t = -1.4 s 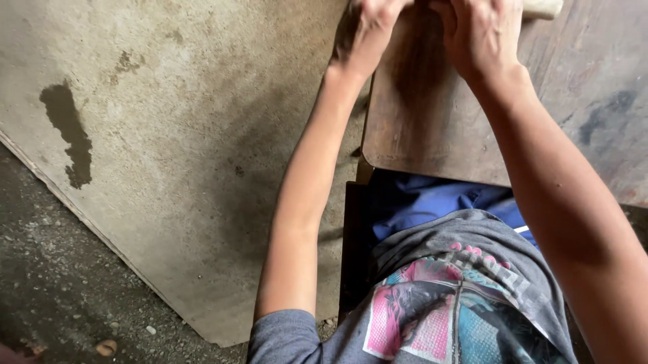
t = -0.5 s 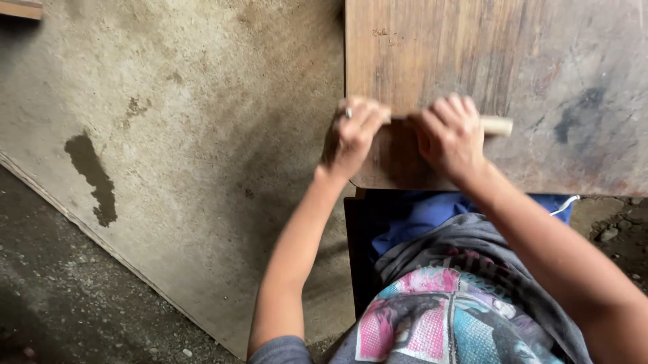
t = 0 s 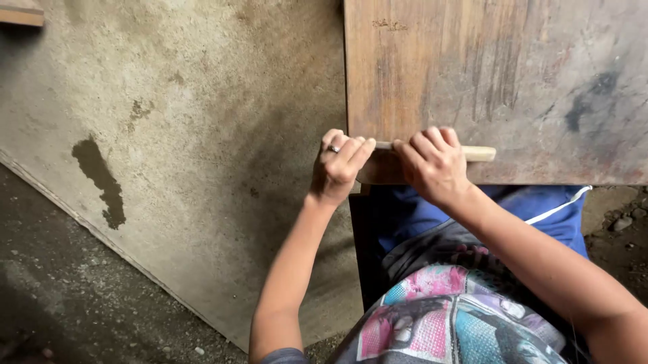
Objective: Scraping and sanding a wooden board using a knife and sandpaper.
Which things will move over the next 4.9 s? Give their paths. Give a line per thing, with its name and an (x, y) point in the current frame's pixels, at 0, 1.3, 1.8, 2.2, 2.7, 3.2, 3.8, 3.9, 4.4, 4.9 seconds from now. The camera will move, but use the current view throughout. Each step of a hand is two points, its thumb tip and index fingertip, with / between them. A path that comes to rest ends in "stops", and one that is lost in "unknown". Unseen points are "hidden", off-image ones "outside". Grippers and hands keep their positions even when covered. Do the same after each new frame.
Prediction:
knife with pale wooden handle: (397, 148) (413, 94) (435, 125) (481, 191) (483, 119) (497, 137) (499, 146) (494, 85) (499, 161) (477, 180)
left hand: (372, 139)/(375, 138) (380, 84)/(376, 95) (410, 121)/(407, 128) (435, 181)/(434, 179) (433, 94)/(429, 113) (454, 119)/(443, 132) (449, 122)/(444, 144) (447, 77)/(444, 95) (454, 137)/(451, 151) (439, 159)/(433, 172)
right hand: (397, 149)/(401, 145) (412, 94)/(423, 90) (438, 125)/(445, 120) (488, 209)/(499, 182) (482, 120)/(519, 121) (493, 138)/(533, 137) (495, 147)/(530, 140) (493, 100)/(533, 95) (499, 160)/(530, 153) (478, 183)/(505, 178)

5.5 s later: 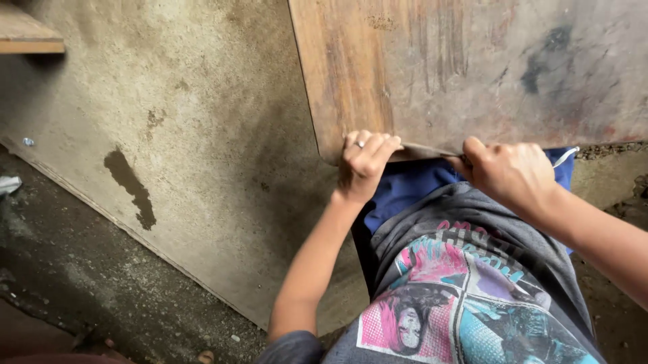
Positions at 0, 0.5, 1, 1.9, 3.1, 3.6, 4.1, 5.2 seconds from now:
knife with pale wooden handle: (440, 152) (443, 119) (449, 23) (449, 165) (444, 154) (427, 57) (463, 168) (458, 139)
left hand: (397, 129)/(394, 142) (387, 94)/(393, 108) (396, 18)/(394, 24) (400, 145)/(399, 158) (398, 135)/(396, 144) (362, 46)/(362, 59) (407, 152)/(403, 155) (408, 113)/(405, 130)
right hand: (450, 155)/(480, 152) (448, 117)/(484, 119) (450, 39)/(489, 43) (452, 169)/(481, 162) (447, 154)/(477, 148) (440, 89)/(476, 86) (462, 167)/(505, 169) (475, 138)/(495, 133)

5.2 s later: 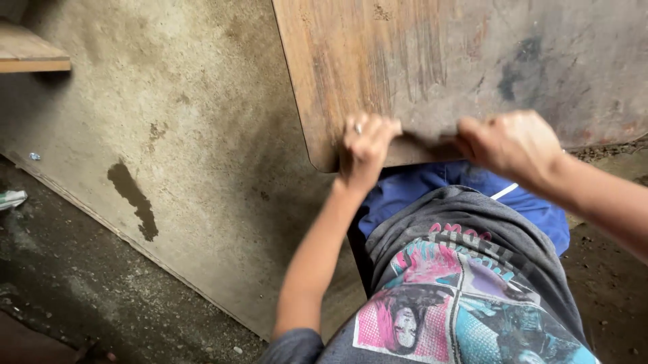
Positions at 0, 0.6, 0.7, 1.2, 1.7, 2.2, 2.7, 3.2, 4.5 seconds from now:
knife with pale wooden handle: (441, 136) (430, 110) (436, 140) (439, 86) (438, 18) (444, 70) (442, 136) (432, 110) (444, 129)
left hand: (391, 112)/(390, 128) (378, 93)/(378, 116) (390, 117)/(389, 138) (384, 65)/(389, 82) (387, 5)/(388, 18) (391, 65)/(389, 83) (399, 120)/(396, 131) (385, 96)/(379, 106) (392, 106)/(396, 119)
right hand: (459, 135)/(479, 130) (444, 115)/(466, 109) (454, 142)/(473, 136) (453, 93)/(477, 90) (439, 30)/(475, 32) (460, 83)/(482, 73) (458, 143)/(477, 139) (445, 113)/(465, 109) (458, 127)/(476, 124)

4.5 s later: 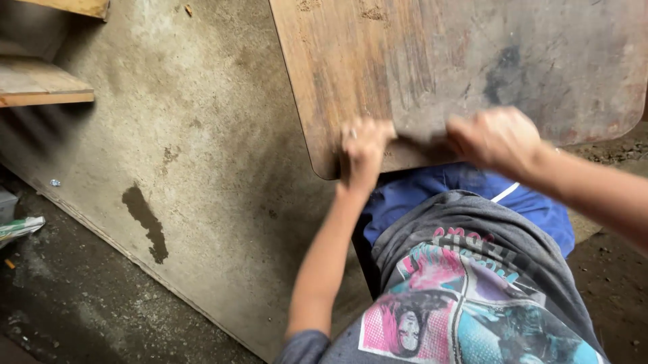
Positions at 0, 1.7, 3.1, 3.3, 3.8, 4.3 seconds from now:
knife with pale wooden handle: (433, 135) (396, 18) outside (427, 24) outside outside
left hand: (384, 116)/(388, 127) (354, 22)/(351, 26) outside (375, 14)/(366, 32) outside outside

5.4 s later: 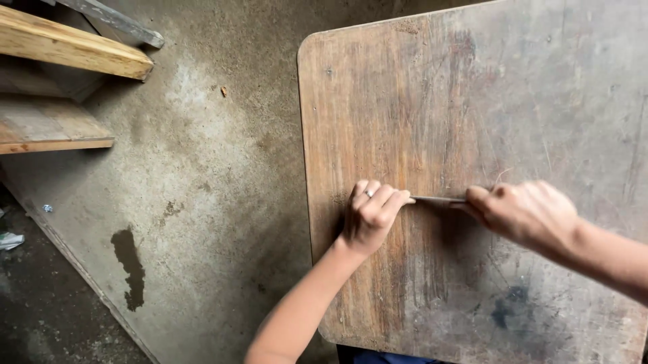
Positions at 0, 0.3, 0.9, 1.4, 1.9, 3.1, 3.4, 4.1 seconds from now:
knife with pale wooden handle: (451, 200) (426, 46) (528, 240) (596, 317) (629, 313) outside outside outside
small square wooden table: (481, 177) (481, 177) (481, 177) (481, 177) (481, 177) (481, 177) (481, 177) (445, 184)
left hand: (410, 181)/(401, 196) (387, 37)/(379, 42) outside/(441, 353) outside/(520, 347) (245, 332)/(222, 330) (260, 60)/(237, 61) (277, 250)/(272, 230) (307, 289)/(309, 293)
right hand: (471, 199)/(492, 203) (428, 56)/(464, 59) (529, 284)/(542, 296) (583, 348)/(595, 363) (605, 344)/(609, 353) (618, 338)/outside (598, 327)/outside (647, 358)/outside

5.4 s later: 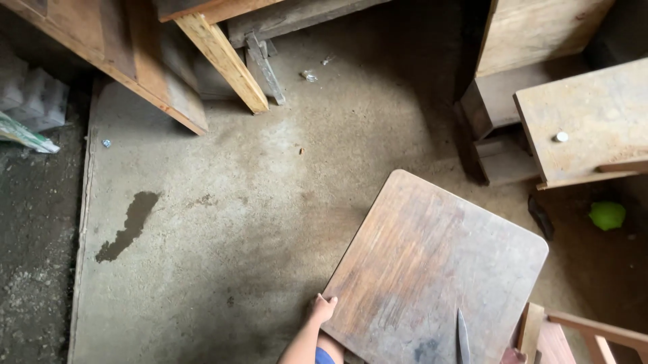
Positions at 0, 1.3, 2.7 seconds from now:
small square wooden table: (435, 278) (415, 294) (415, 294)
left hand: (336, 293)/(323, 295) (110, 284)/(103, 292) unknown
right hand: (511, 335)/(507, 318) (264, 298)/(273, 297) (176, 161)/(176, 165)

